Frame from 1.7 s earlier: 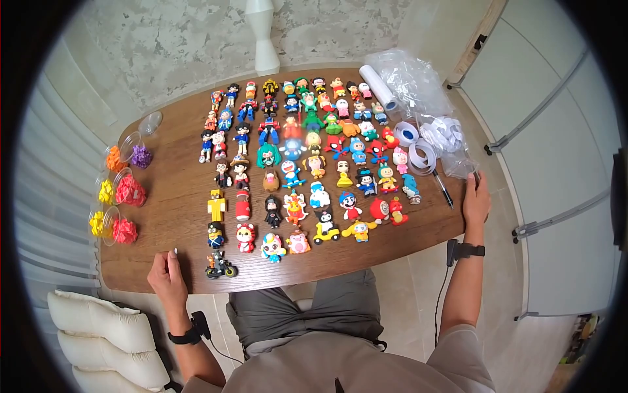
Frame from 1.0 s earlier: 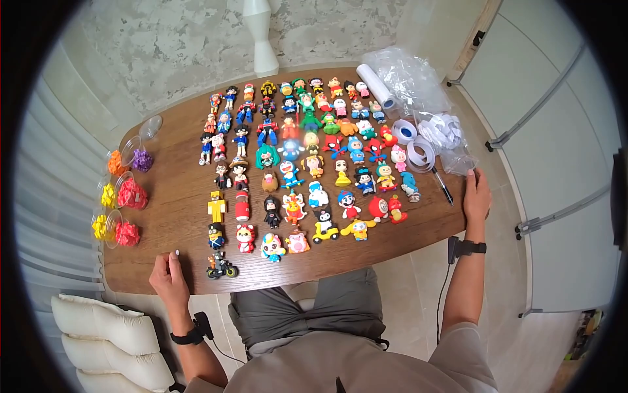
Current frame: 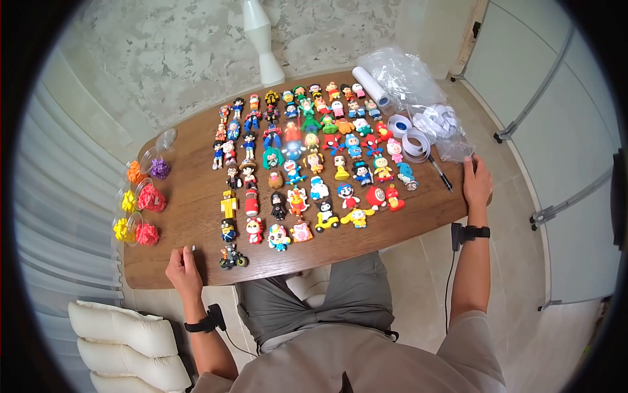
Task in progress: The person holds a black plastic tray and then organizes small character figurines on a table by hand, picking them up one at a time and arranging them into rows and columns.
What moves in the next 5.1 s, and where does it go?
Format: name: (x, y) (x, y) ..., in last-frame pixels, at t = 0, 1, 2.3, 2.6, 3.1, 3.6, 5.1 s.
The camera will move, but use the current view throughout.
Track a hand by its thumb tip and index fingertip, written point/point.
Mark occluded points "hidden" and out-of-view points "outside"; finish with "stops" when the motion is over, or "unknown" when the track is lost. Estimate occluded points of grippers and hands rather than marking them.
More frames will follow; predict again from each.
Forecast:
left hand: (186, 247)/(189, 254) (335, 97)/(336, 94) (374, 114)/(372, 102) (367, 107)/(371, 97) (366, 98)/(364, 90) (358, 109)/(351, 101) (388, 121)/(382, 108)

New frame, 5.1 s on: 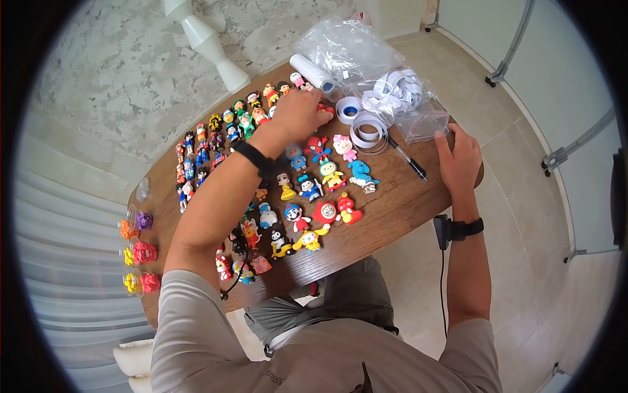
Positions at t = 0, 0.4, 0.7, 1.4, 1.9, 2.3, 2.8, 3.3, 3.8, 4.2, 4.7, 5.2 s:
cat on motorcycle figurine: hidden (218, 292) (218, 292) (218, 292) (218, 292) (218, 292) (218, 292) (218, 292) (218, 292) (218, 292) (220, 293) (207, 300)
pink and white kitty figurine: (343, 146) (348, 146) (338, 133) stops
left hand: (329, 115)/(320, 100) (347, 147)/(339, 136) (339, 132)/(333, 124) (368, 190)/(360, 166) (362, 179)/(352, 162) (314, 158)/(309, 149) (236, 233)/(242, 212) (253, 307)/(251, 291) (292, 319)/(288, 312) (284, 322)/(278, 318) (214, 308)/(206, 294) (209, 311)/(200, 306)

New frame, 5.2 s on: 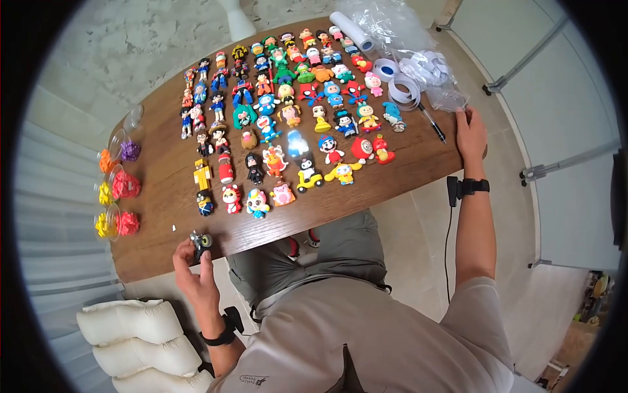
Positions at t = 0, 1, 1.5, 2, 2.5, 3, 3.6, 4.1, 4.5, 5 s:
cat on motorcycle figurine: (200, 243) (431, 158) (426, 156) (422, 155) (422, 155) (422, 155) (422, 155) (422, 155) (422, 155) (418, 151)
left hand: (205, 254)/(196, 247) (420, 162)/(422, 151) (420, 172)/(422, 154) (353, 209)/(361, 190) (209, 221)/(200, 196) (209, 219)/(199, 203) (215, 219)/(203, 210) (218, 214)/(207, 204) (411, 231)/(429, 196) (426, 199)/(433, 164)

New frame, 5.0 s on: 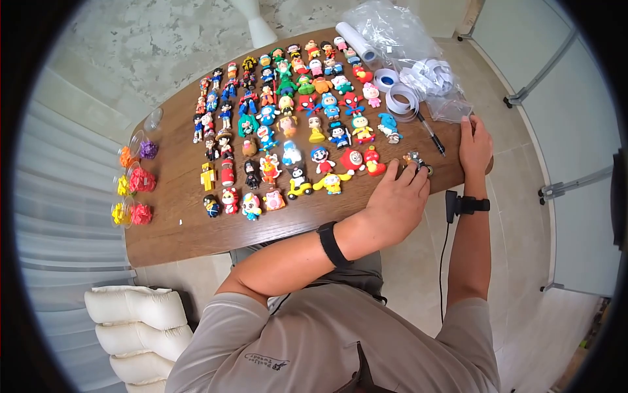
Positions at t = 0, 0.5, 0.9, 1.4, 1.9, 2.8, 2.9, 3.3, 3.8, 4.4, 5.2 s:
left hand: (416, 213)/(424, 178) (415, 199)/(418, 167) (384, 153)/(393, 136) (381, 150)/(390, 131) (415, 239)/(425, 230) (352, 161)/(347, 153) (351, 160)/(345, 153) (349, 168)/(347, 152) (265, 213)/(266, 202) (248, 218)/(237, 195) (251, 220)/(240, 193)

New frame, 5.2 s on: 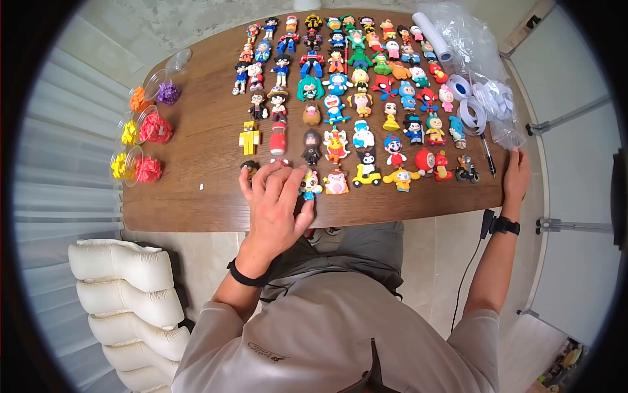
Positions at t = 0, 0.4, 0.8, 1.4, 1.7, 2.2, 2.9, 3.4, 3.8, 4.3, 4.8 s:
yellow long-eared dog figurine: (401, 179) (401, 179) (401, 179) (401, 179) (401, 179) (401, 179) (406, 191) (405, 199) stops
left hand: (307, 203)/(303, 170) (307, 201)/(305, 171) (306, 201)/(304, 173) (309, 201)/(305, 173) (311, 201)/(305, 172) (384, 200)/(392, 172) (404, 210)/(424, 182) (405, 210)/(426, 186) (397, 208)/(421, 186) (392, 209)/(418, 185) (399, 212)/(420, 187)

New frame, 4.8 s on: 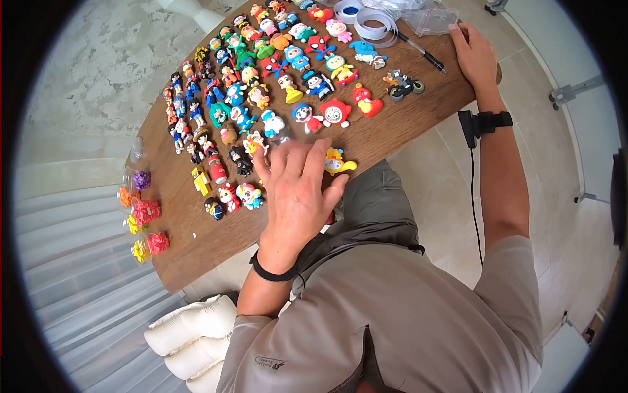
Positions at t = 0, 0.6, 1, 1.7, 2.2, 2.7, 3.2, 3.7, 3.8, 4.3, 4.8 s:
yellow long-eared dog figurine: (336, 161) (340, 157) (339, 153) (335, 143) hidden hidden hidden hidden hidden hidden hidden
left hand: (329, 176)/(328, 142) (329, 172)/(337, 143) (328, 171)/(335, 143) (334, 161)/(333, 130) (347, 143)/(345, 107) (347, 145)/(346, 114) (351, 144)/(348, 110) (353, 148)/(348, 113) (355, 147)/(349, 112) (351, 148)/(342, 115) (354, 151)/(341, 118)

